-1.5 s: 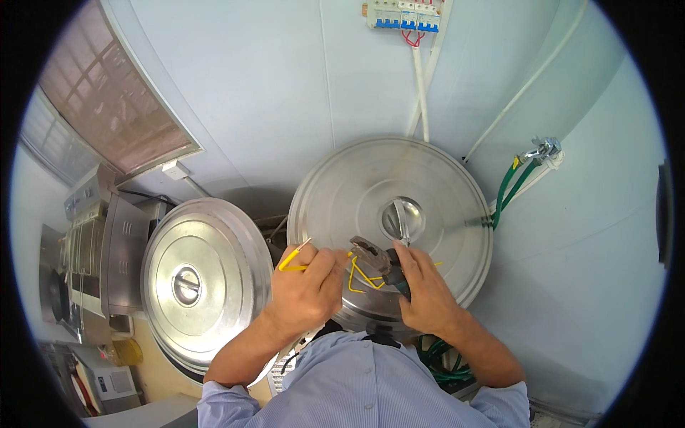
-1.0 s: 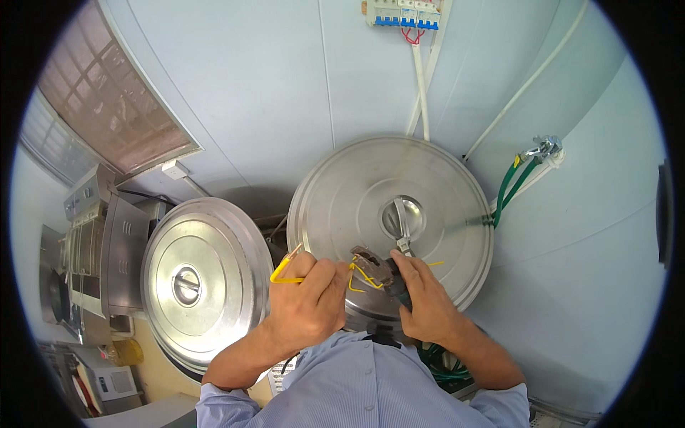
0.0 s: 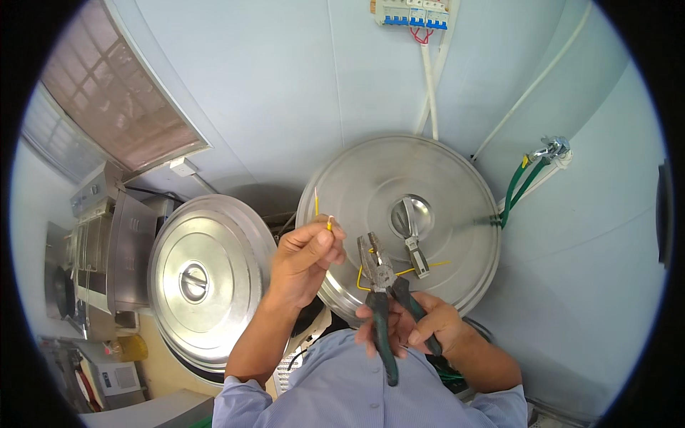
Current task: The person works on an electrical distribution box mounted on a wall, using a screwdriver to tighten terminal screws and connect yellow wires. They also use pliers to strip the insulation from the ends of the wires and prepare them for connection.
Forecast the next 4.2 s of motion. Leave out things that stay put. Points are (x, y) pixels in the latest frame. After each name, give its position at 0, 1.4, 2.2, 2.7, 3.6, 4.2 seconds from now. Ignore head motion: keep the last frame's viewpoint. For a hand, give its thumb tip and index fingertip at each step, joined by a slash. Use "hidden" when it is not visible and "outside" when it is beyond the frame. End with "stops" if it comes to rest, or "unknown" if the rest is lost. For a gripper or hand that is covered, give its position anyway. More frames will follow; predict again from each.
pliers with dark green handles: (386, 291) (365, 318) (369, 341) (368, 341) (384, 306) (425, 261)
bent yellow wire with stripped ends: (319, 223) (315, 235) (322, 258) (326, 264) (337, 231) (340, 239)
left hand: (324, 236)/(340, 236) (343, 269)/(345, 270) (346, 294)/(351, 291) (349, 297)/(353, 292) (356, 251)/(361, 251) (339, 267)/(348, 272)
right hand: (420, 342)/(361, 310) (392, 372)/(338, 343) (403, 387)/(348, 379) (401, 390)/(354, 381) (410, 362)/(339, 337) (405, 303)/(391, 274)

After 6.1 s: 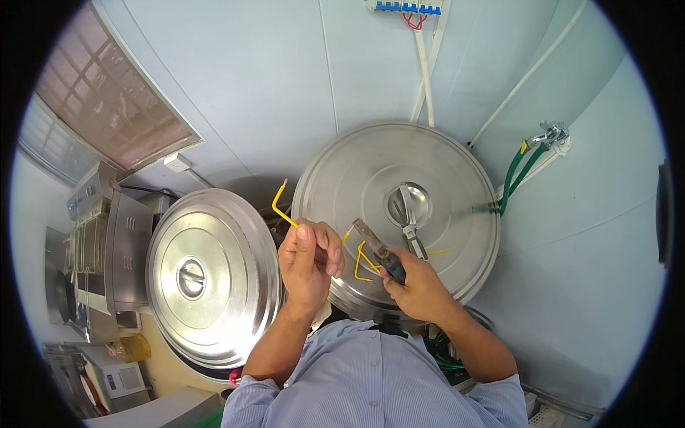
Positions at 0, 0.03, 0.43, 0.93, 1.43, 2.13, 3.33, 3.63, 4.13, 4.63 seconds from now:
pliers with dark green handles: (386, 257) (386, 257) (386, 257) (384, 258) (382, 256) (382, 270) (385, 286) stops
bent yellow wire with stripped ends: (305, 231) (305, 231) (305, 229) (304, 232) (312, 230) (306, 223) (318, 228) (319, 235) (319, 247) (327, 251)
left hand: (298, 225)/(321, 243) (298, 225)/(321, 242) (296, 223)/(319, 242) (288, 222)/(317, 244) (301, 218)/(325, 244) (292, 209)/(305, 232) (301, 210)/(321, 245) (306, 222)/(330, 255) (299, 237)/(330, 266) (307, 239)/(338, 270)
right hand: (385, 277)/(384, 258) (385, 277)/(384, 258) (385, 276)/(384, 259) (383, 277)/(387, 258) (389, 274)/(394, 252) (391, 304)/(370, 280) (393, 314)/(370, 304) (387, 305)/(373, 300) (388, 309)/(369, 280) (387, 308)/(372, 275)

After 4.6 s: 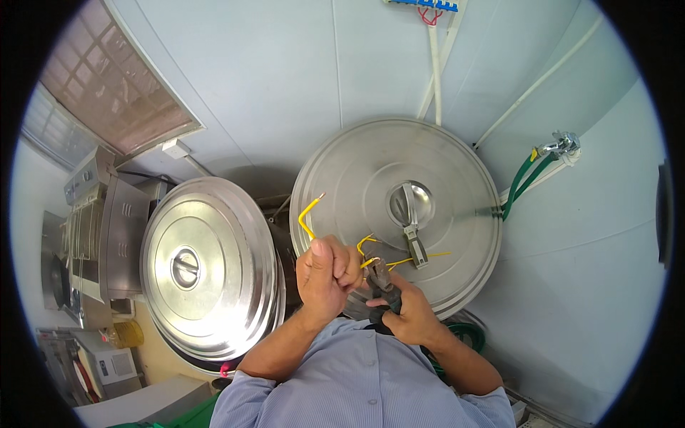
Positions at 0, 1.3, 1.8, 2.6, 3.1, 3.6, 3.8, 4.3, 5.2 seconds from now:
pliers with dark green handles: (384, 288) (383, 295) (378, 299) (385, 291) (392, 284) (388, 297) (386, 289) (387, 281) (397, 282)
bent yellow wire with stripped ends: (326, 253) (332, 264) (330, 275) (310, 269) (320, 269) (320, 270) (311, 282) (323, 276) (341, 298)
left hand: (307, 239)/(338, 272) (322, 253)/(346, 284) (326, 273)/(347, 297) (290, 264)/(330, 288) (302, 263)/(341, 288) (301, 262)/(337, 294) (296, 283)/(333, 298) (317, 276)/(346, 289) (348, 302)/(365, 302)
right hand: (384, 310)/(371, 276) (386, 324)/(363, 294) (380, 319)/(364, 291) (382, 304)/(382, 264) (391, 289)/(399, 254) (385, 305)/(386, 278) (384, 300)/(388, 261) (384, 293)/(395, 254) (394, 288)/(407, 256)

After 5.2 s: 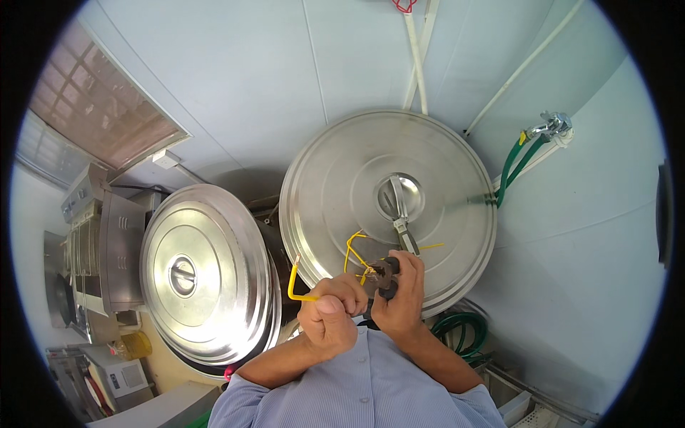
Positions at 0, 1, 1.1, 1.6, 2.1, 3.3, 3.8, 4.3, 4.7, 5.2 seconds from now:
pliers with dark green handles: (385, 278) (388, 308) (380, 312) (368, 307) (373, 305) (378, 306) (376, 318) (374, 326) (372, 316) (372, 310)
bent yellow wire with stripped ends: (320, 300) (328, 337) (315, 329) (302, 300) (313, 304) (330, 301) (333, 311) (335, 324) (312, 321) (317, 323)
left hand: (325, 304)/(348, 303) (332, 348)/(349, 343) (311, 339)/(331, 338) (291, 302)/(322, 313) (311, 310)/(333, 314) (329, 302)/(345, 310) (332, 311)/(348, 321) (336, 327)/(350, 332) (313, 325)/(331, 329) (314, 329)/(334, 326)
right hand: (384, 285)/(394, 251) (381, 312)/(382, 290) (378, 316)/(376, 296) (368, 326)/(354, 294) (370, 322)/(357, 289) (375, 326)/(362, 305) (368, 343)/(356, 317) (369, 343)/(355, 330) (371, 336)/(355, 312) (371, 326)/(353, 299)

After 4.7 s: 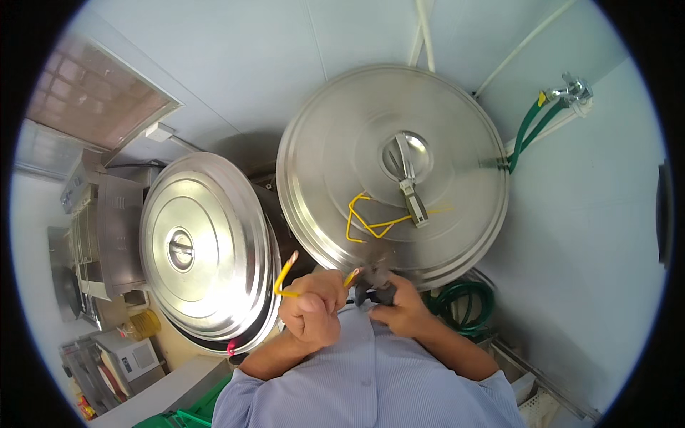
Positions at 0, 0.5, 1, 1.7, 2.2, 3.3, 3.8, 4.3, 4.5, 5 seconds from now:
pliers with dark green handles: (377, 287) (377, 281) (375, 281) (365, 279) (380, 272) (389, 247) (380, 250) (378, 243) (376, 248) (374, 264)
bent yellow wire with stripped ends: (307, 296) (312, 299) (318, 276) (304, 269) (359, 202) (322, 214) (309, 217) (305, 216) (308, 220) (317, 227)
left hand: (307, 302)/(330, 305) (307, 308)/(333, 301) (313, 283)/(338, 290) (303, 272)/(322, 273) (392, 278)/(402, 284) (356, 225)/(347, 220) (339, 219)/(349, 232) (339, 222)/(336, 218) (338, 227)/(337, 222) (337, 242)/(333, 240)
right hand: (375, 309)/(358, 283) (376, 298)/(356, 269) (373, 308)/(355, 286) (371, 311)/(349, 290) (383, 316)/(369, 316) (394, 283)/(389, 265) (391, 292)/(375, 272) (388, 281)/(383, 265) (385, 286)/(380, 272) (379, 298)/(368, 284)

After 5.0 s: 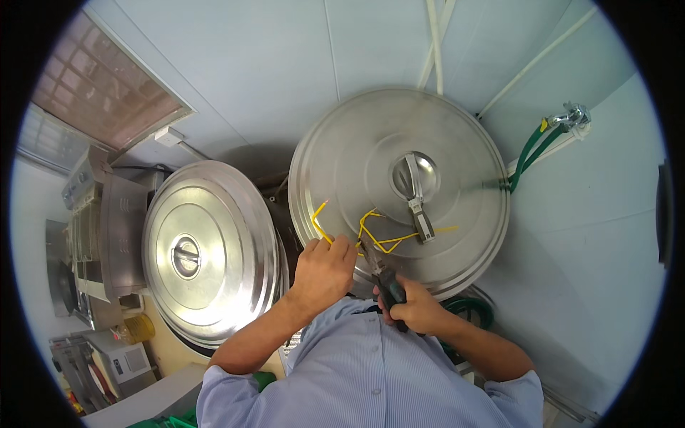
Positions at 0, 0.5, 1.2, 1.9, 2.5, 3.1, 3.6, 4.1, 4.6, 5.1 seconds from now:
pliers with dark green handles: (384, 278) (376, 285) (385, 278) (459, 225) (438, 237) (406, 226) (406, 230) (405, 233) (395, 241) (446, 189)
bent yellow wire with stripped ends: (332, 242) (313, 247) (323, 246) (337, 201) (360, 168) (373, 210) (378, 218) (388, 231) (382, 223) (364, 151)
left hand: (351, 256)/(347, 255) (338, 263)/(332, 267) (351, 259)/(346, 261) (327, 185)/(339, 202) (361, 160)/(364, 172) (391, 184)/(386, 188) (396, 193)/(395, 195) (407, 217)/(409, 213) (400, 198)/(393, 199) (353, 123)/(369, 133)
right hand: (388, 310)/(378, 297) (385, 315)/(373, 300) (391, 310)/(380, 294) (450, 251)/(463, 229) (430, 261)/(417, 245) (403, 252)/(401, 245) (403, 249)/(405, 243) (401, 250)/(401, 252) (391, 256)/(392, 255) (446, 199)/(461, 189)

